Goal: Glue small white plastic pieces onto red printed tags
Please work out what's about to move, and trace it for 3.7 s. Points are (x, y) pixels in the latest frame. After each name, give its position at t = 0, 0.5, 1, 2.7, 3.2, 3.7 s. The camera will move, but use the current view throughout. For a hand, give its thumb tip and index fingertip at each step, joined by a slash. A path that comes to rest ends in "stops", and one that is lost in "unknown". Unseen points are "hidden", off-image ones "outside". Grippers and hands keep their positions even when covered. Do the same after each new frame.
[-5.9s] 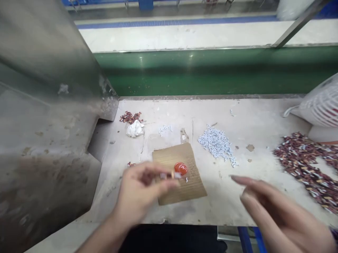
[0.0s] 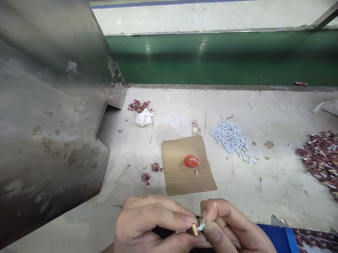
red printed tag: (193, 228) (196, 229) (189, 195) (219, 74) stops
red printed tag: (146, 179) (146, 179) (146, 179) (136, 177) (161, 214) (167, 212)
small white plastic piece: hidden (201, 228) (200, 194) hidden hidden hidden
left hand: (200, 240)/(198, 230) (207, 243)/(202, 235) (199, 197)/(195, 190) (132, 180)/(142, 174) (199, 246)/(215, 232) (177, 226)/(181, 200)

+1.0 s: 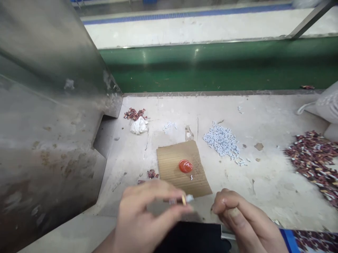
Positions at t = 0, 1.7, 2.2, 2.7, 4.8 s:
red printed tag: (180, 200) (199, 88) stops
red printed tag: (142, 182) (132, 185) (153, 221) (159, 218) (179, 241)
small white plastic piece: hidden hidden hidden (195, 219) (186, 240)
left hand: (189, 201)/(184, 195) (127, 188)/(138, 181) (189, 250)/(201, 235) (168, 231)/(172, 205) outside/(180, 249)

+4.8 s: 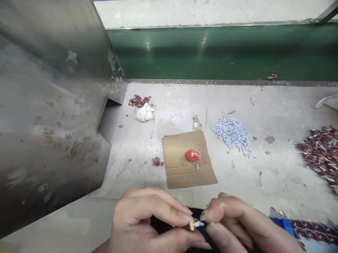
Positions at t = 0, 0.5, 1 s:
red printed tag: (191, 225) (205, 237) (149, 188)
small white plastic piece: (199, 223) (214, 236) (157, 187)
left hand: (206, 242)/(195, 232) outside/(219, 241) (158, 196)/(151, 189)

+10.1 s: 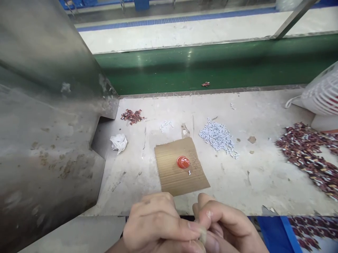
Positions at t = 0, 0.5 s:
left hand: outside/(209, 232) (164, 199)/(167, 186)

